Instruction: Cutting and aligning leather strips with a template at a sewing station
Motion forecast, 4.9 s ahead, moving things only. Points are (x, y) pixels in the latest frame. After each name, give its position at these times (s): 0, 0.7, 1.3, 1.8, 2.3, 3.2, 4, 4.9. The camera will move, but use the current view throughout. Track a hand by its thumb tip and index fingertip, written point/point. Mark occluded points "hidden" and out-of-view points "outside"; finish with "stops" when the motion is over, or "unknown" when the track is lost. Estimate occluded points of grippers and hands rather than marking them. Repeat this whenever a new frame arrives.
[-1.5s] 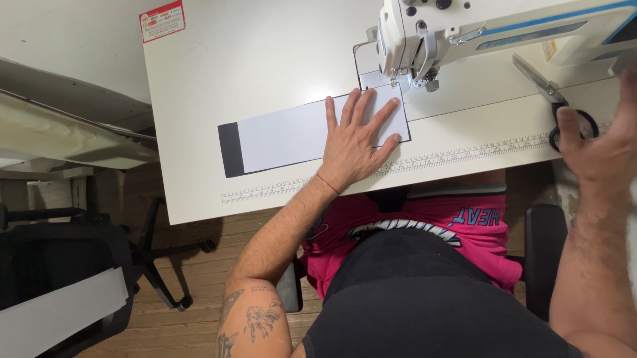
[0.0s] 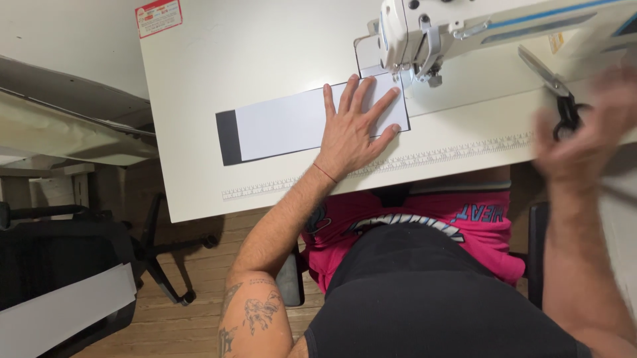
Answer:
white strip: (313, 120) (312, 114) (312, 110) (313, 110) (316, 110) (312, 112) (312, 109) (310, 101)
black leather strip: (228, 137) (229, 134) (228, 129) (228, 131) (229, 132) (228, 132) (226, 127) (225, 119)
left hand: (398, 125)/(396, 87) (400, 118)/(387, 71) (402, 122)/(385, 71) (385, 127)/(393, 104) (386, 128)/(408, 109) (391, 119)/(406, 88) (396, 126)/(407, 83) (396, 106)/(386, 59)
right hand: (530, 113)/(578, 88) (392, 170)/(404, 114) (406, 149)/(416, 104) (406, 149)/(412, 112) (414, 139)/(412, 113) (412, 140)/(408, 107) (412, 138)/(407, 104) (417, 125)/(406, 96)

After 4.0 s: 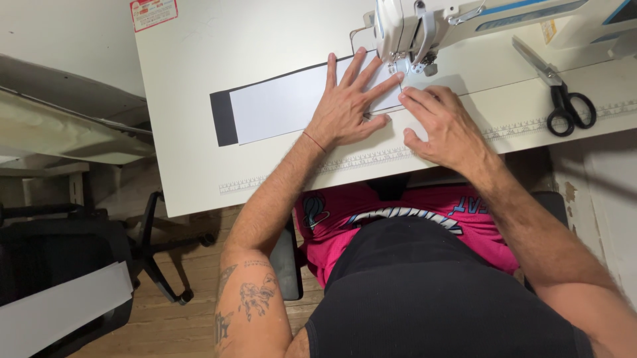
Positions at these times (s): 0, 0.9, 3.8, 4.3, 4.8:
white strip: (309, 99) (306, 92) (298, 66) (293, 72) (282, 110)
black leather strip: (223, 118) (222, 111) (220, 80) (221, 104) (232, 175)
left hand: (392, 116)/(402, 73) (392, 95)/(381, 49) (388, 71)/(377, 22) (379, 56)/(363, 12) (346, 67)/(326, 33)
right hand: (407, 127)/(402, 94) (412, 115)/(401, 85) unknown

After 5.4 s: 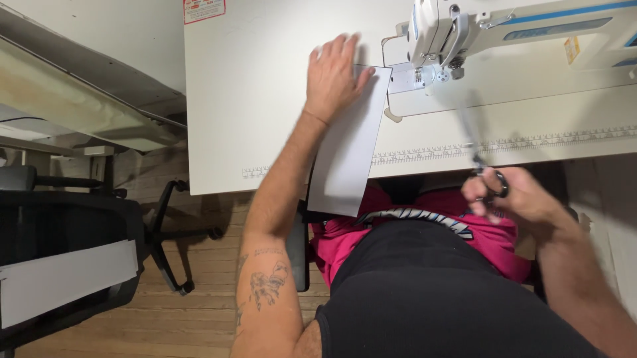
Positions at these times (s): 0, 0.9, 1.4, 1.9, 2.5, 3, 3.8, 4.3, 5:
white strip: (348, 142) (359, 138) (349, 139) (356, 139) (367, 164) (511, 130) (539, 127) (542, 123) (531, 101)
black leather strip: (315, 215) (326, 167) (322, 176) (328, 169) (335, 178) (328, 173) (347, 129) (344, 132) (338, 132)
black-handled scissors: (479, 165) (402, 102) (511, 133) (566, 111) stops
left hand: (373, 70)/(353, 50) (373, 68)/(368, 70) (332, 78)/(321, 67) (345, 195)/(334, 200) (335, 203)/(327, 215) (290, 157)/(279, 159) (412, 156)/(441, 134) (410, 160)/(437, 134) (429, 142)/(431, 102)
right hand: (485, 171)/(479, 194) (404, 106)/(407, 136) (504, 162)/(529, 150) (521, 138)/(534, 117) (387, 201)/(379, 202) (608, 118)/(597, 92) (629, 126)/(609, 138) (441, 151)/(439, 119) (435, 133)/(430, 101)

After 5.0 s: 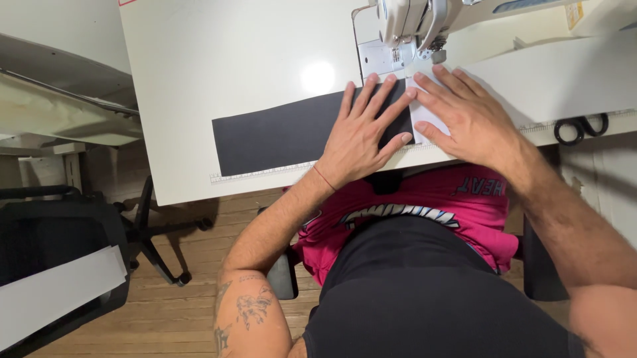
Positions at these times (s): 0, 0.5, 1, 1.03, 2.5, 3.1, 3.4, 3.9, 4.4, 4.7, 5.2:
white strip: (527, 85) (509, 60) (509, 60) (509, 59) (518, 61) (510, 59) (511, 62) (507, 57) (504, 54) (513, 50) (510, 45)
black leather strip: (309, 130) (302, 109) (300, 107) (300, 107) (299, 107) (298, 105) (299, 106) (298, 103) (297, 101) (298, 99) (294, 93)
left hand: (411, 135)/(412, 89) (402, 115)/(395, 61) (400, 114)/(392, 60) (400, 114)/(392, 60) (400, 113)/(396, 62) (394, 114)/(410, 87) (394, 113)/(410, 90) (394, 110)/(411, 84) (393, 111)/(411, 84) (392, 108)/(410, 80) (392, 100)/(387, 46)
right hand: (418, 124)/(411, 87) (411, 103)/(405, 61) (410, 101)/(405, 61) (410, 100)/(405, 61) (414, 94)/(416, 59) (573, 58)/(593, 41) (603, 82)/outside (612, 86)/(636, 48) (601, 68)/(621, 55) (428, 98)/(439, 62) (431, 82)/(449, 42)

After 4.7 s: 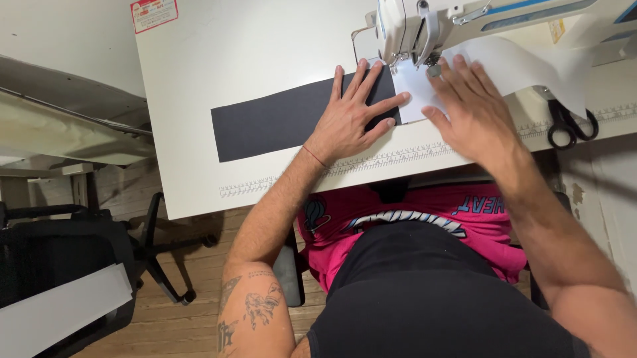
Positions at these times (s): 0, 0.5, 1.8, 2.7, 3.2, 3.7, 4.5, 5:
white strip: (503, 64) (500, 59) (507, 43) (468, 43) (465, 47) (389, 40) (364, 13) (352, 20)
black leather strip: (304, 114) (300, 109) (296, 84) (291, 67) (290, 66) (289, 74) (278, 119) (298, 147)
left hand: (393, 120)/(408, 94) (392, 113)/(386, 64) (388, 86)/(387, 42) (384, 68)/(384, 34) (385, 66)/(384, 31) (383, 59)/(379, 19) (369, 60)/(348, 23) (352, 67)/(324, 44)
right hand: (427, 110)/(435, 77) (429, 96)/(443, 59) (431, 72)/(452, 67) unknown

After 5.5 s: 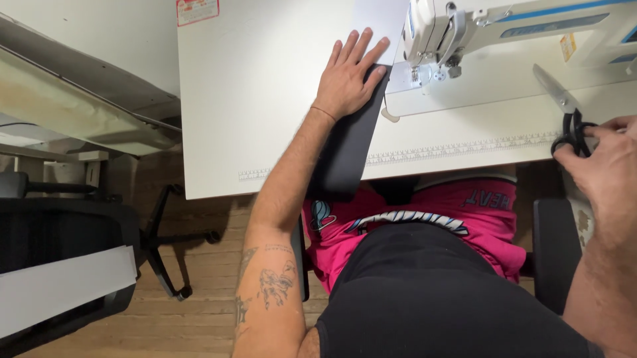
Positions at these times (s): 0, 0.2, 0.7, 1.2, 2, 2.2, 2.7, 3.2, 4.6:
white strip: (379, 20) (379, 24) (375, 25) (358, 41) (363, 44) (360, 43) (314, 40) (246, 76) outside
black leather strip: (348, 139) (350, 141) (352, 141) (380, 138) (375, 136) (374, 134) (337, 132) (336, 141) outside
black-handled scissors: (571, 112) (560, 119) (526, 143) (424, 126) (419, 121) (420, 120) (505, 136) (501, 109) hidden
left hand: (384, 71)/(386, 41) (384, 70)/(385, 40) (381, 76)/(381, 45) (375, 84)/(342, 74) (361, 90)/(332, 58) (360, 89)/(331, 60) (312, 88)/(288, 66) (247, 122)/(225, 117) outside
right hand: (569, 145)/(583, 133) (554, 148)/(574, 141) (512, 176)/(517, 177) (433, 122)/(432, 159) (421, 129)/(427, 162) (420, 131)/(429, 163) (511, 163)/(527, 152) (416, 175)/(414, 144) unknown

